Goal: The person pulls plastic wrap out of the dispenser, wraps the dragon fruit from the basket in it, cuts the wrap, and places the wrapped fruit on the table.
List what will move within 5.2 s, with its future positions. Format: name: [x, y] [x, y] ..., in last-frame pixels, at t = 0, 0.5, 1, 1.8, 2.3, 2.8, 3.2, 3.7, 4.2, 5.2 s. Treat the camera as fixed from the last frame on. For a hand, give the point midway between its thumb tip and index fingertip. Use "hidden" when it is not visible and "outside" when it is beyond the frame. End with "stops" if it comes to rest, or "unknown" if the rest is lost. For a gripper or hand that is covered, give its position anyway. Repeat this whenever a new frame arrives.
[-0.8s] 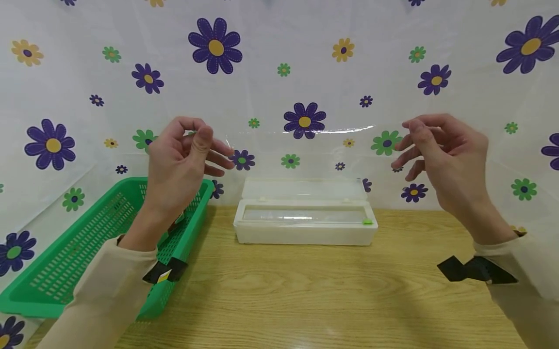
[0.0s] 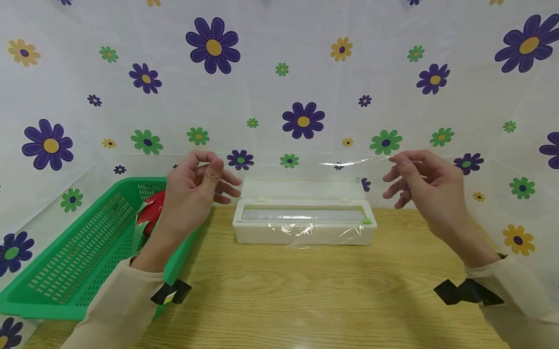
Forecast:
clear plastic wrap sheet: [307, 206] [307, 222] [308, 241] [308, 264] [307, 275] [307, 282] [312, 287] [311, 284] [310, 285] [310, 292]
left hand: [220, 165] [226, 191] [230, 210] [232, 248] [239, 276] [242, 290] [250, 301] [250, 288] [257, 309] [246, 339]
right hand: [377, 163] [373, 189] [373, 215] [369, 256] [373, 277] [369, 287] [366, 298] [364, 299] [362, 303] [357, 321]

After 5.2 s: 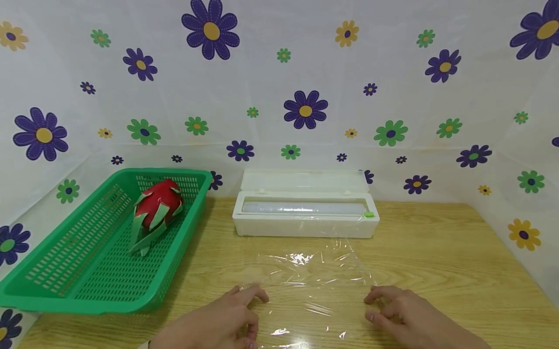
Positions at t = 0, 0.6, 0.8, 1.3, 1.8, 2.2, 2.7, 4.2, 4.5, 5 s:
left hand: [247, 333] [251, 331] [246, 331] [246, 333] [247, 331] [246, 330] [246, 327] [241, 325] [237, 324] [235, 323]
right hand: [358, 316] [354, 307] [357, 317] [366, 319] [361, 318] [359, 326] [355, 315] [370, 338] [378, 333] [379, 331]

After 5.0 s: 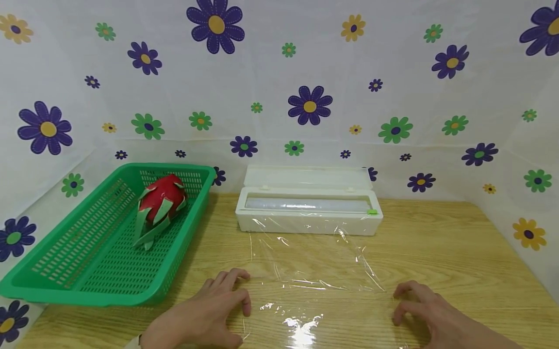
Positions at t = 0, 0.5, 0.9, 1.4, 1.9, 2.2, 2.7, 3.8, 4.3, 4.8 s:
left hand: [237, 318] [236, 306] [248, 285] [245, 296] [242, 298] [242, 299] [242, 297] [246, 280] [247, 247] [235, 225]
right hand: [382, 328] [371, 278] [355, 247] [355, 241] [360, 238] [361, 233] [365, 235] [352, 297] [352, 300] [353, 302]

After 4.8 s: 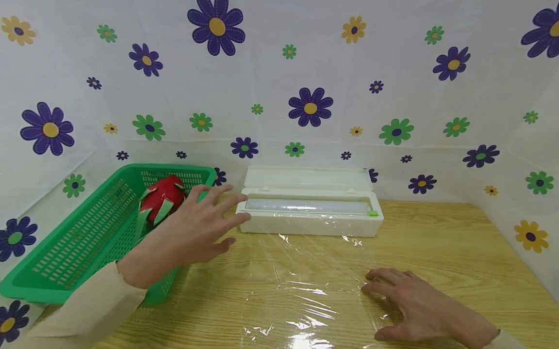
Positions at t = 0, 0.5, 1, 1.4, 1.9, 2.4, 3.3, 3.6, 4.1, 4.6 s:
left hand: [235, 227] [216, 201] [197, 182] [189, 182] [181, 193] [183, 196] [177, 192] [174, 191] [172, 184] [175, 193]

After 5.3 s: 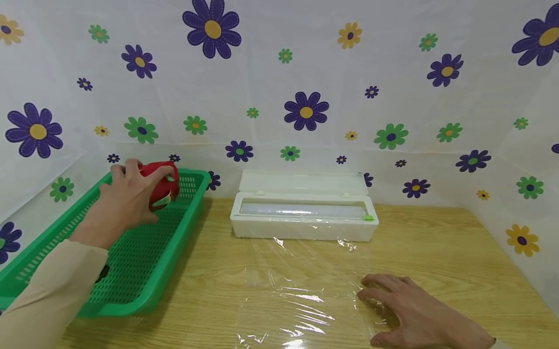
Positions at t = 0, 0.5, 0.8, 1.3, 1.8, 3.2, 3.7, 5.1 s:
red dragon fruit: [152, 190] [151, 189] [158, 192] [160, 193] [169, 196] [195, 205] [203, 208] [232, 216]
left hand: [162, 193] [163, 194] [167, 198] [167, 200] [174, 204] [198, 216] [205, 220] [230, 229]

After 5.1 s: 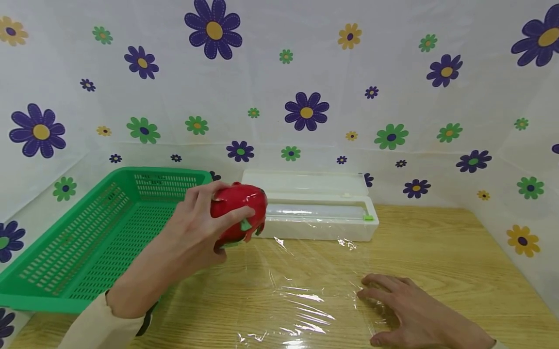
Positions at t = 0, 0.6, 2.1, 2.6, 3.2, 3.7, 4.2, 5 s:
red dragon fruit: [232, 215] [248, 222] [287, 240] [303, 248] [320, 254] [321, 258] [323, 264] [317, 265]
left hand: [231, 228] [246, 237] [281, 253] [294, 258] [313, 260] [315, 265] [320, 270] [311, 269]

